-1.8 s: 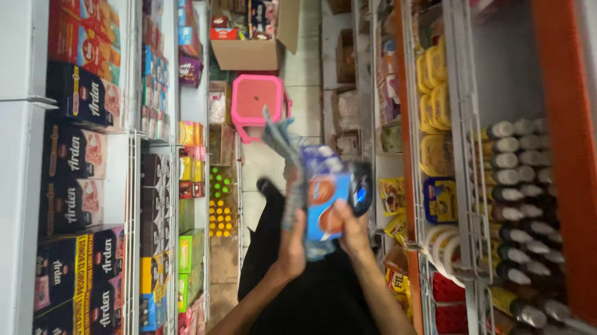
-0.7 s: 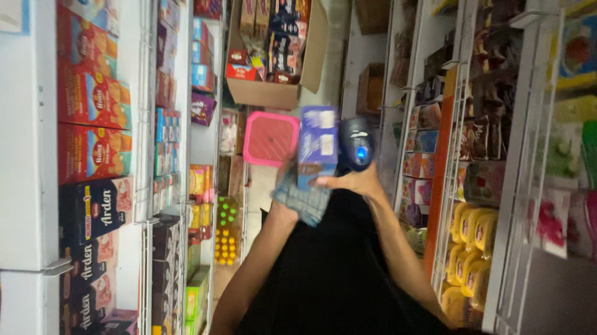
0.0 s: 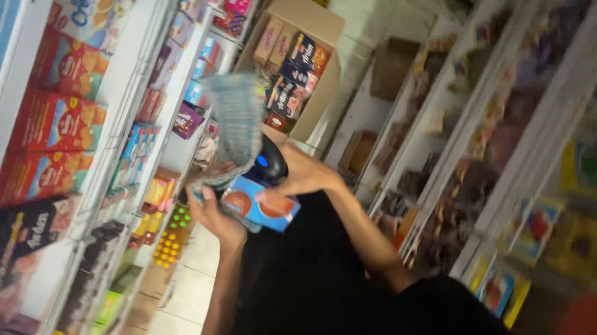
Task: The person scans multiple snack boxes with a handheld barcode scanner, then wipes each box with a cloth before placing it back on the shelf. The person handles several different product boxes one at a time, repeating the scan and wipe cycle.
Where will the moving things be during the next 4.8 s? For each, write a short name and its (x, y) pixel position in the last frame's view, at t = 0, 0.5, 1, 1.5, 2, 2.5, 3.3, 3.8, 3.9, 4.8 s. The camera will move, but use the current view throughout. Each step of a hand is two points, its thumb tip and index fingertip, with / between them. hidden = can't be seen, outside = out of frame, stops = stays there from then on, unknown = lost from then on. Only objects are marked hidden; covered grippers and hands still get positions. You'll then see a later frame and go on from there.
blue SariWangi tea box: (260, 204) (216, 200) (116, 242) outside outside outside outside outside outside outside
black handheld barcode scanner: (267, 161) (217, 156) (122, 212) outside outside outside outside outside outside outside
grey-blue checked cloth: (231, 135) (177, 152) (148, 249) outside outside outside outside outside outside hidden
left hand: (206, 188)/(215, 174) (154, 204)/(158, 177) (104, 301)/(119, 265) outside outside outside outside outside outside outside
right hand: (267, 201)/(262, 172) (223, 188)/(204, 158) (120, 240)/(118, 220) outside outside outside outside outside outside outside

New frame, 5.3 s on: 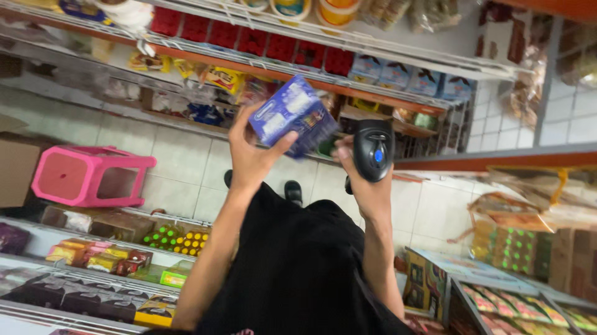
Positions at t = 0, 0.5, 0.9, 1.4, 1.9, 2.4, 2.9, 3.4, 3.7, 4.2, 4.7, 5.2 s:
blue SariWangi tea box: (293, 116) (212, 111) (48, 81) outside outside hidden hidden hidden hidden hidden hidden hidden
black handheld barcode scanner: (373, 151) (276, 93) (113, 95) outside outside outside outside outside outside outside outside outside
left hand: (294, 135)/(270, 106) (188, 139)/(171, 129) (59, 127)/outside outside outside unknown
right hand: (338, 154)/(344, 143) (233, 130)/(245, 90) (78, 121)/(61, 79) outside outside unknown

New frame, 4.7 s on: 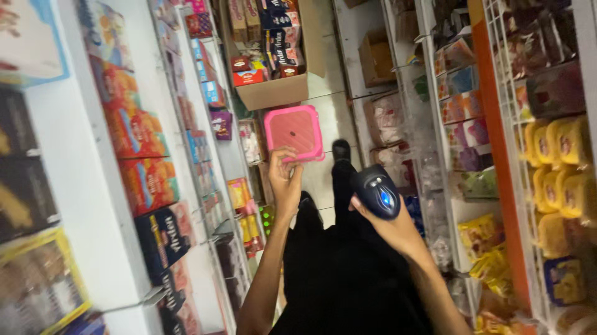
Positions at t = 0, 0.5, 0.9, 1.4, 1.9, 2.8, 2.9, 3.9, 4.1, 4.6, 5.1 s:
black handheld barcode scanner: (377, 193) (406, 69) (389, 19) (343, 11) outside (312, 46) (297, 47) (240, 177) (247, 160) (229, 88) (192, 61)
red Chocolatos Rich box: (290, 71) (290, 71) (290, 71) (290, 71) (284, 62) (277, 44) (268, 58) (242, 240) (239, 223) (205, 140) (168, 100)
left hand: (301, 166)/(294, 156) (365, 100)/(356, 89) (323, 94)/(316, 85) (301, 67)/(299, 66) (292, 50)/(271, 51) (295, 60)/(254, 42) (298, 83)/(258, 58) (313, 272)/(312, 286) (302, 267)/(309, 278) (256, 188)/(254, 200) (233, 144)/(231, 154)
right hand: (354, 201)/(357, 199) (388, 79)/(390, 81) (369, 32)/(370, 34) (328, 24)/(329, 31) outside (299, 34)/(298, 47) (281, 45)/(274, 58) (253, 203)/(237, 209) (261, 190)/(245, 195) (235, 120)/(219, 124) (198, 82)/(186, 95)

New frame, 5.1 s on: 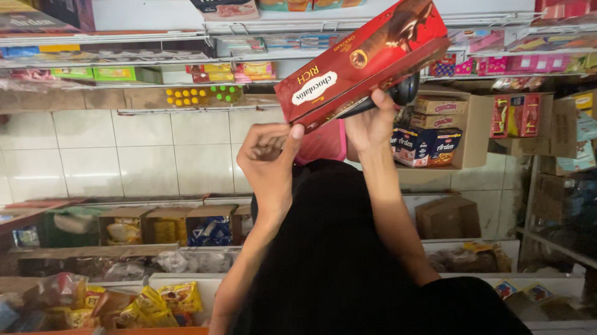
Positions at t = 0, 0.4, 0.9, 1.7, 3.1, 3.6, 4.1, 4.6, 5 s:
black handheld barcode scanner: (401, 91) (418, 79) (426, 83) (402, 110) (251, 103) (224, 103) (236, 148) (210, 172) (229, 163)
red Chocolatos Rich box: (362, 63) (380, 55) (389, 58) (383, 107) (162, 120) (153, 156) (182, 196) (153, 216) (162, 213)
left hand: (298, 129)/(288, 125) (315, 117)/(284, 126) (318, 104)/(288, 101) (389, 144)/(388, 130) (172, 143)/(145, 127) (146, 164)/(86, 132) (173, 181)/(157, 143) (183, 202)/(162, 158) (188, 197)/(173, 158)
right hand: (377, 92)/(368, 72) (409, 81)/(389, 53) (400, 84)/(396, 57) (356, 132)/(351, 111) (223, 134)/(220, 109) (204, 123)/(200, 113) (206, 164)/(221, 140) (173, 186)/(172, 163) (191, 184)/(197, 167)

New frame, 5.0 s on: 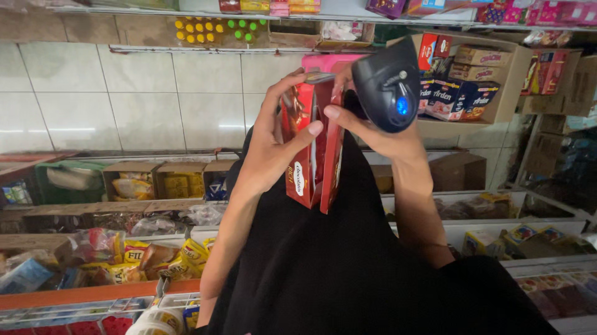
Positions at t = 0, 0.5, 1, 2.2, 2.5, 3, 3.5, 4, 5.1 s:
black handheld barcode scanner: (387, 85) (380, 78) (394, 72) (364, 81) (361, 58) (358, 44) (357, 45) (350, 44) outside
red Chocolatos Rich box: (312, 142) (317, 137) (325, 129) (300, 78) (293, 64) (295, 57) (294, 62) (286, 54) (376, 0)
left hand: (321, 128)/(305, 78) (323, 114)/(313, 64) (333, 107)/(321, 58) (285, 54)/(260, 18) (306, 80)/(234, 16) (327, 109)/(271, 43) (323, 116)/(268, 51) (314, 116)/(257, 52) (385, 15)/outside
right hand: (325, 112)/(338, 90) (327, 95)/(340, 73) (336, 86)/(350, 67) (333, 107)/(345, 66) (329, 95)/(334, 59) (325, 84)/(330, 40) (323, 87)/(326, 44) (308, 87)/(313, 42) (402, 38)/(417, 18)

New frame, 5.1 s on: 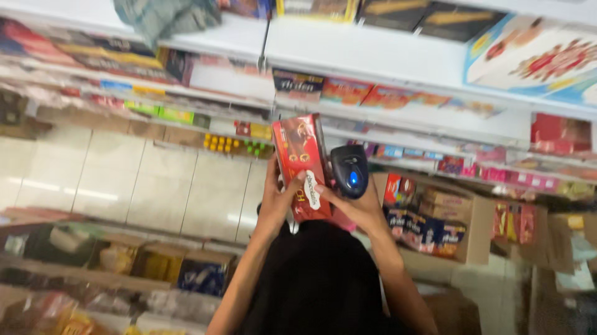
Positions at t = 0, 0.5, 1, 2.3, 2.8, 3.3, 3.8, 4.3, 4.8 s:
black handheld barcode scanner: (349, 171) (332, 130) (308, 28) hidden hidden hidden hidden hidden hidden
grey-blue checked cloth: (166, 19) (166, 19) (166, 19) (187, 143) (197, 249) (100, 297) outside (21, 146) outside
red Chocolatos Rich box: (302, 166) (276, 175) (237, 142) (178, 163) (136, 247) (47, 258) (51, 144) outside (12, 127)
left hand: (302, 176)/(283, 149) (265, 179)/(287, 165) (217, 140)/(216, 123) (175, 139)/(211, 129) (129, 247)/(179, 226) (39, 262)/(105, 243) (27, 136)/(79, 132) outside/(22, 128) outside/(48, 105)
right hand: (317, 190)/(334, 179) (329, 153)/(339, 87) (314, 45)/(321, 6) (169, 170)/(204, 149) (167, 268)/(208, 250) (76, 286)/(123, 285) outside (34, 168)/(45, 160) outside

